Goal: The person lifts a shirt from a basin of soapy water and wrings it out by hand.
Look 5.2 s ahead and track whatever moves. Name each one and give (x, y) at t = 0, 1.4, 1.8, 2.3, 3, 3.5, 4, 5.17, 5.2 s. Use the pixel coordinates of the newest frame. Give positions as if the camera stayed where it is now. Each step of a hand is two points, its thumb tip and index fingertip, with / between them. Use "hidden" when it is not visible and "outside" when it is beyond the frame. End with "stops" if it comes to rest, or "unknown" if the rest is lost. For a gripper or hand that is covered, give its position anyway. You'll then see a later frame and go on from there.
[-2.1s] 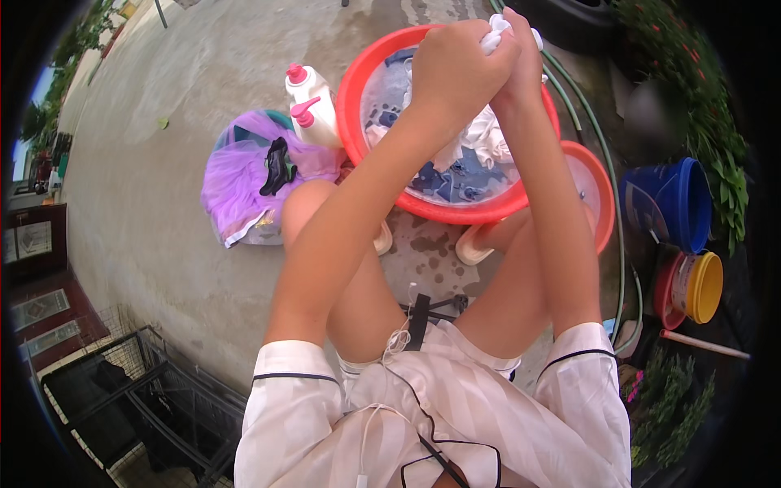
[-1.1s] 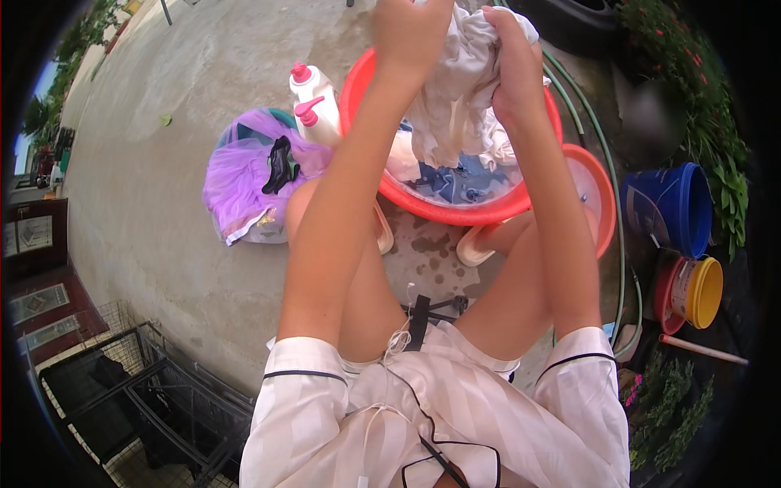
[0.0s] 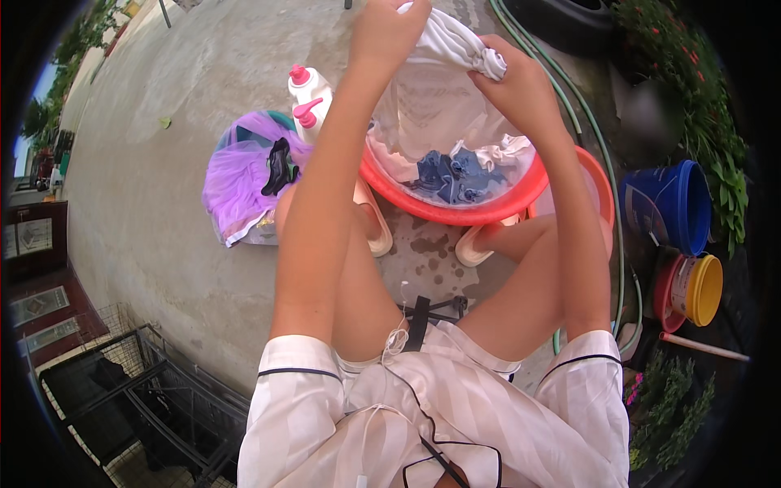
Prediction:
white shirt: (442, 83) (520, 55) (473, 47) (528, 54) (518, 33) (424, 94) (469, 90) (457, 88) (465, 91)
left hand: (425, 6)/(417, 16) (490, 16)/(498, 11) outside (534, 2)/outside (528, 23)/(518, 18) (552, 47)/(525, 41) (481, 0)/outside (457, 4)/(445, 8) (468, 5)/(459, 10)
right hand: (469, 79)/(472, 45) (595, 24)/(585, 12) (444, 42)/(460, 23) (549, 3)/(539, 3) (528, 15)/(508, 14) (531, 31)/(510, 33) (492, 21)/(470, 24) (479, 27)/(467, 28) (485, 25)/(472, 27)

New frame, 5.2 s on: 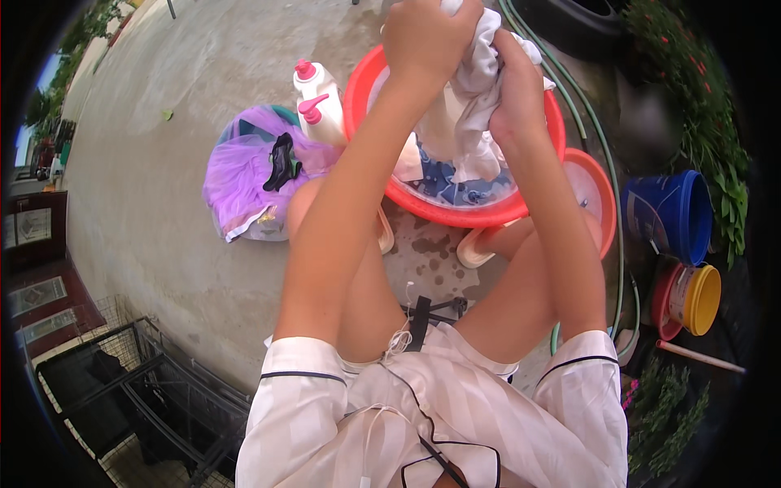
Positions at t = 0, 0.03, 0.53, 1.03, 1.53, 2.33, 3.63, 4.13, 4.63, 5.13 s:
white shirt: (470, 91) (478, 95) (459, 93) (467, 89) (492, 103) (455, 89) (476, 95) (457, 90) (459, 90) (478, 92)
left hand: (474, 6)/(461, 9) (487, 8)/(476, 13) (468, 5)/(455, 10) (479, 17)/(463, 23) (523, 43)/(495, 45) outside/(459, 3) (489, 15)/(473, 27) outside/(470, 8) (475, 6)/(461, 18) (506, 17)/(484, 29)
right hand: (496, 30)/(482, 31) (501, 29)/(488, 30) (491, 32)/(474, 33) (498, 32)/(482, 34) (521, 31)/(498, 30) (484, 33)/(470, 35) (497, 30)/(476, 31) (484, 35)/(463, 31) (491, 36)/(473, 33) (508, 29)/(494, 36)

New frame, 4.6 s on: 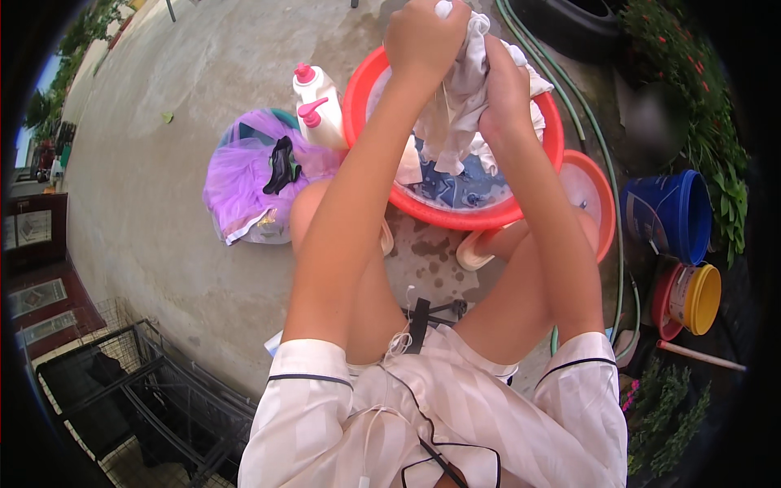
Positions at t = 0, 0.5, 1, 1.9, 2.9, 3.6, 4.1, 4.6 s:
white shirt: (458, 93) (477, 95) (485, 109) (518, 56) (461, 91) (475, 97) (456, 92) (477, 99)
left hand: (473, 10)/(459, 22) (504, 21)/(482, 32) (513, 37)/(487, 43) (522, 44)/(497, 51) (471, 8)/(463, 17) (488, 25)/(468, 32) (451, 9)/(448, 11) (492, 30)/(469, 32)
right hand: (489, 40)/(471, 36) (506, 32)/(492, 39) (511, 31)/(494, 33) (521, 28)/(502, 29) (497, 23)/(486, 27) (501, 21)/(490, 26) (483, 27)/(471, 34) (500, 26)/(483, 27)

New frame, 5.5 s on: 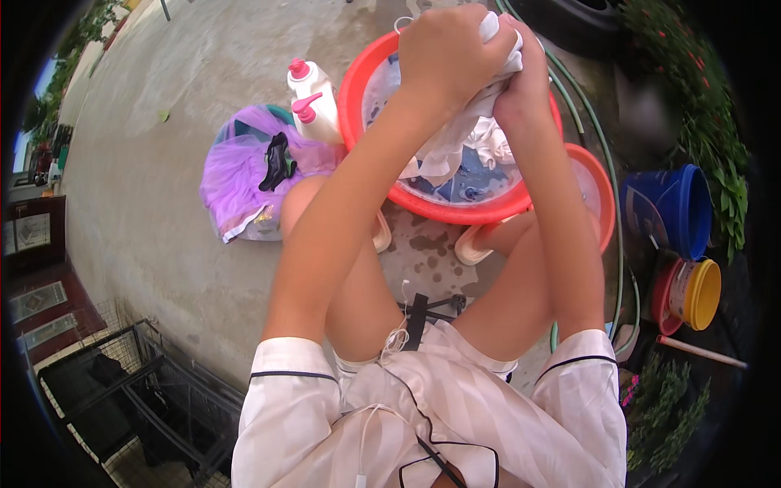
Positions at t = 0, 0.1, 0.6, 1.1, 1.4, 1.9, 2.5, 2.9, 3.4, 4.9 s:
white shirt: (481, 102) (520, 53) (474, 87) (459, 85) (516, 49) (484, 100) (491, 99) (463, 96) (500, 49) (460, 80)
left hand: (513, 36)/(485, 39) (531, 53)/(499, 54) (483, 8)/(468, 10) (463, 5)/(453, 6) (529, 52)/(500, 56) (503, 28)/(480, 34) (515, 33)/(492, 42) (472, 8)/(458, 17) (519, 45)/(489, 48) outside/(446, 14)
right hand: (512, 17)/(490, 17) (518, 19)/(495, 21) (503, 17)/(480, 15) (496, 20)/(474, 16) (520, 18)/(500, 23) (514, 26)/(495, 22) (513, 20)/(492, 16) (492, 28)/(471, 27) (509, 23)/(486, 27) (493, 20)/(472, 24)

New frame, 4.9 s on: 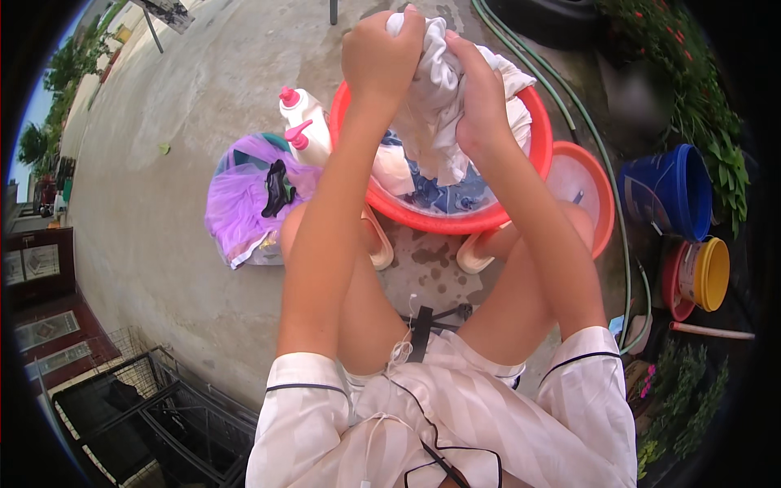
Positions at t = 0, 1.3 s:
white shirt: (433, 98) (470, 119)
left hand: (425, 13)/(414, 35) (486, 50)/(466, 62)
right hand: (457, 35)/(439, 42) (486, 33)/(468, 42)

